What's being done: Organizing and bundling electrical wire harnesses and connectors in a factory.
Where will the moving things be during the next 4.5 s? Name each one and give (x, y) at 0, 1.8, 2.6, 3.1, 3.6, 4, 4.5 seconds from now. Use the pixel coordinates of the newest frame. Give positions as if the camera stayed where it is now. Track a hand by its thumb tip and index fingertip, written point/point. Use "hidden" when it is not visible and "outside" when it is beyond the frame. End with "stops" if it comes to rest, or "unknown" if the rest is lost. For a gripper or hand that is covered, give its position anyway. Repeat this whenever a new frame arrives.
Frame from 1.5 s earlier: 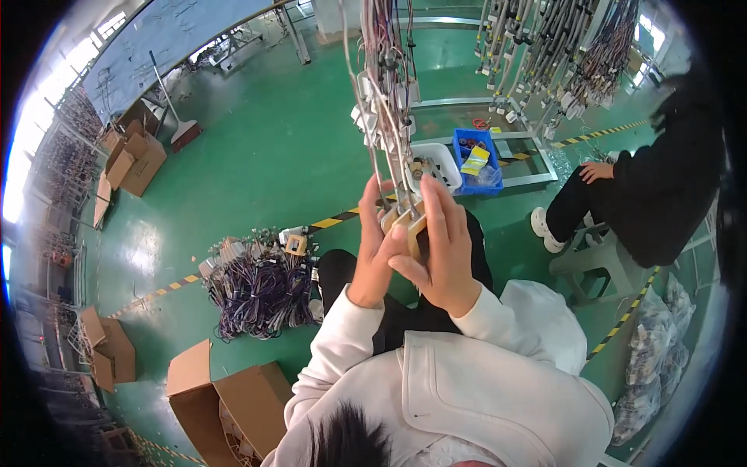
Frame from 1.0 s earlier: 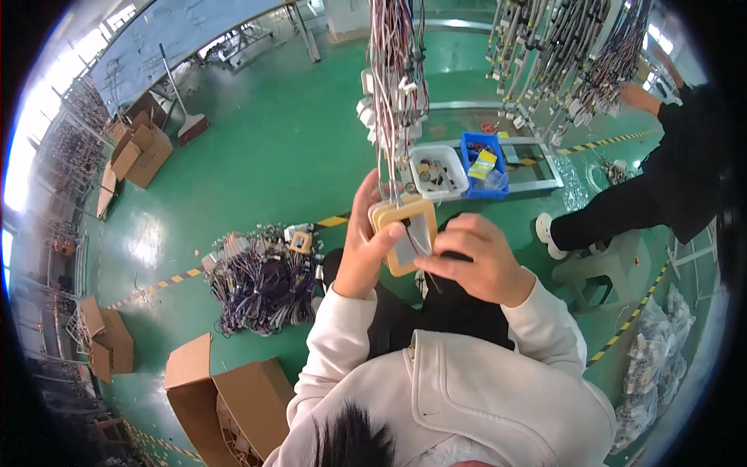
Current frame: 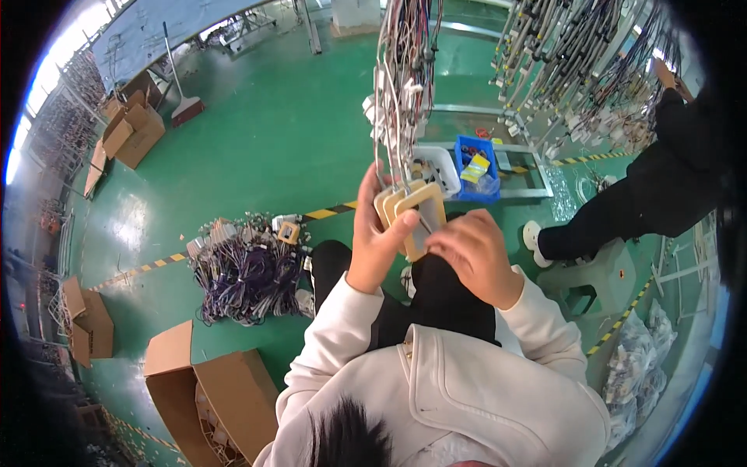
bunch of wire harnesses with tan-rimmed white housings: (411, 216) (409, 245) (369, 276) (324, 297) (328, 274) (337, 277) (340, 282)
left hand: (416, 214)/(378, 164) (406, 260)/(377, 196) (365, 288)/(332, 198) (289, 282)/(271, 208) (274, 282)/(265, 206) (272, 288)/(269, 208) (277, 291)/(270, 212)
right hand: (434, 255)/(430, 247) (410, 262)/(435, 198) (450, 177)/(441, 156) (388, 148)/(366, 142) (439, 213)/(418, 192) (459, 231)/(438, 200) (478, 237)/(466, 205)

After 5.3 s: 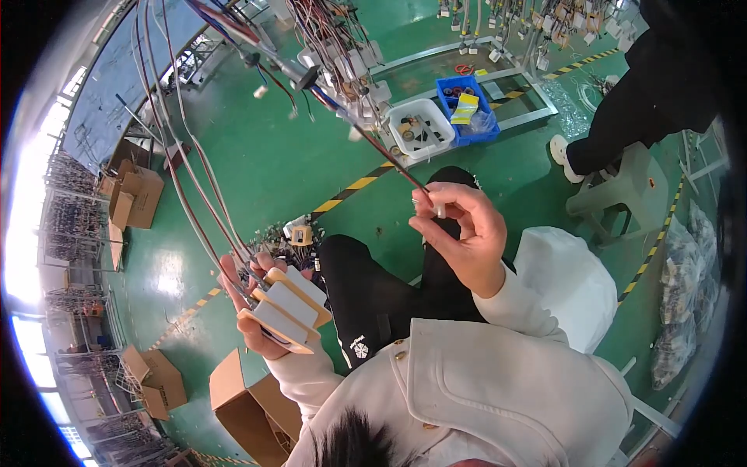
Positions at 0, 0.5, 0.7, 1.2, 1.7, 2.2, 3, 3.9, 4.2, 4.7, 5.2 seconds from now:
bunch of wire harnesses with tan-rimmed white housings: (286, 309) (309, 289) (325, 246) (334, 236) (320, 263) (237, 291) (251, 288) (330, 249) (337, 238) (364, 213) (367, 221)
wire harness with tan-rimmed white housing: hidden hidden hidden hidden hidden hidden (390, 306) (442, 241) (409, 246) (392, 238) (396, 227)
left hand: (234, 331)/(224, 257) (284, 295)/(260, 243) (317, 242)/(294, 211) (316, 237)/(309, 208) (312, 271)/(301, 231) (212, 306)/(210, 277) (227, 291)/(223, 263) (315, 255)/(300, 215) (327, 244)/(311, 207) (364, 222)/(340, 187) (367, 238)/(346, 184)
right hand: (417, 222)/(432, 193) (382, 245)/(383, 218) (359, 281)/(346, 269) (346, 260)/(344, 244) (320, 277)/(301, 219) (330, 26)/(322, 12) (444, 139)/(411, 151) (458, 227)/(431, 220) (433, 239)/(408, 217) (376, 253)/(396, 239) (373, 249)/(401, 237)

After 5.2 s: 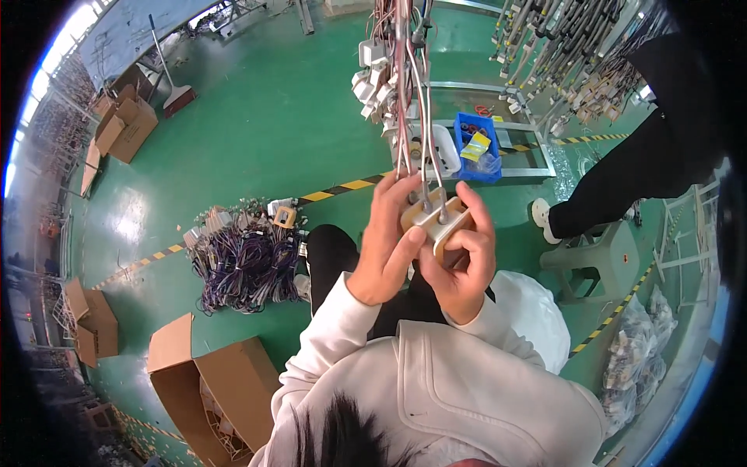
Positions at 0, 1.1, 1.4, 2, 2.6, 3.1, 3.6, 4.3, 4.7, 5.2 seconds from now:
bunch of wire harnesses with tan-rimmed white housings: (424, 216) (399, 230) (398, 219) (392, 220) (400, 211) (404, 223) (407, 223) (406, 244) (392, 249) (357, 241)
wire harness with tan-rimmed white housing: (449, 229) (433, 240) (422, 227) (406, 229) (416, 222) (423, 238) (425, 248) (418, 264) (401, 268) (359, 260)
left hand: (422, 230)/(410, 176) (414, 261)/(389, 191) (423, 250)/(382, 177) unknown
right hand: (420, 243)/(452, 238) (425, 261)/(443, 241) (436, 241)/(430, 227) (432, 264)/(424, 257) (419, 249)/(426, 245) (421, 246)/(452, 218) (404, 252)/(435, 167) (400, 278)/(402, 189) (387, 288)/(386, 201) (351, 264)/(368, 188)

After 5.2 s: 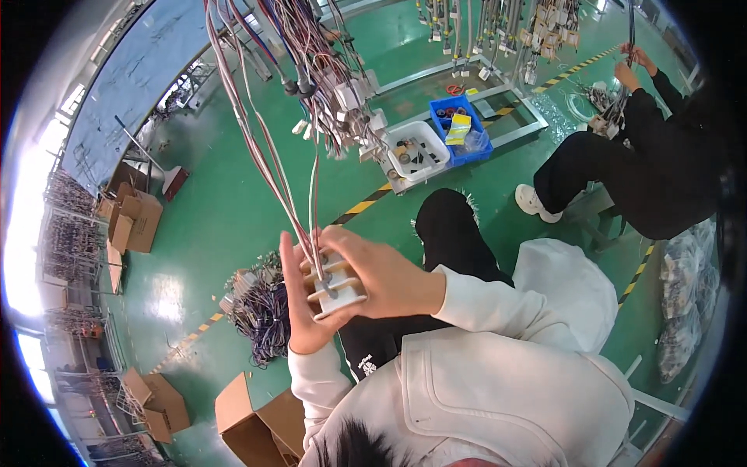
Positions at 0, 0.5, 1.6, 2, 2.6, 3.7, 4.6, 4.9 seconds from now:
bunch of wire harnesses with tan-rimmed white housings: (331, 286) (269, 342) (238, 344) (241, 337) (277, 272) (380, 250) (366, 279) (371, 280)
wire harness with tan-rimmed white housing: (338, 302) (265, 370) (238, 371) (241, 363) (283, 290) (386, 252) (383, 284) (388, 287)
wire harness with tan-rimmed white housing: hidden hidden hidden (324, 119) (404, 266) (392, 272) (398, 296) (403, 299)
left hand: (361, 315)/(290, 238) (228, 326)/(236, 298) (195, 343)/(191, 309) (195, 327)/(205, 299) (273, 276)/(247, 236) (347, 233)/(337, 197) (351, 256)/(345, 236) (348, 248)/(347, 230)
right hand: (336, 306)/(324, 239) (355, 226)/(348, 216) (334, 119)/(337, 99) (324, 117)/(332, 115) (397, 229)/(395, 250) (393, 220)/(398, 226) (380, 249)/(392, 249) (394, 254)/(404, 260)

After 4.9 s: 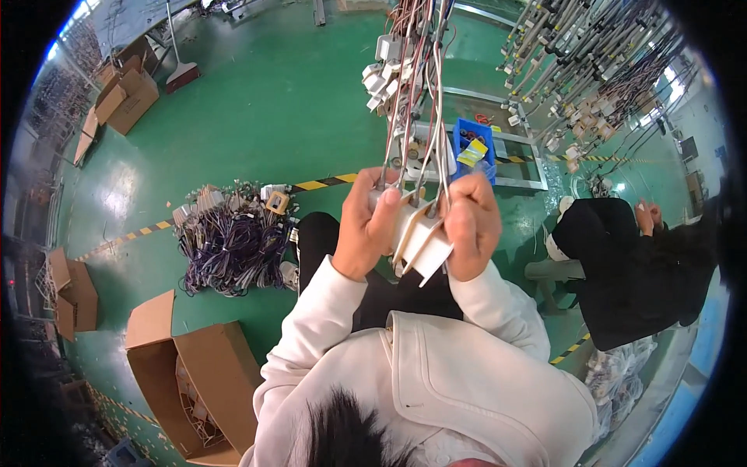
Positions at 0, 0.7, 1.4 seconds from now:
bunch of wire harnesses with tan-rimmed white housings: (404, 228) (400, 217) (397, 211)
wire harness with tan-rimmed white housing: (418, 241) (423, 234) (415, 224)
wire harness with tan-rimmed white housing: (433, 256) (437, 243) (430, 234)
left hand: (396, 188)/(392, 174) (404, 201)/(376, 180) (353, 173)/(380, 168)
right hand: (449, 208)/(446, 222) (447, 195)/(438, 208) (484, 183)/(475, 149)

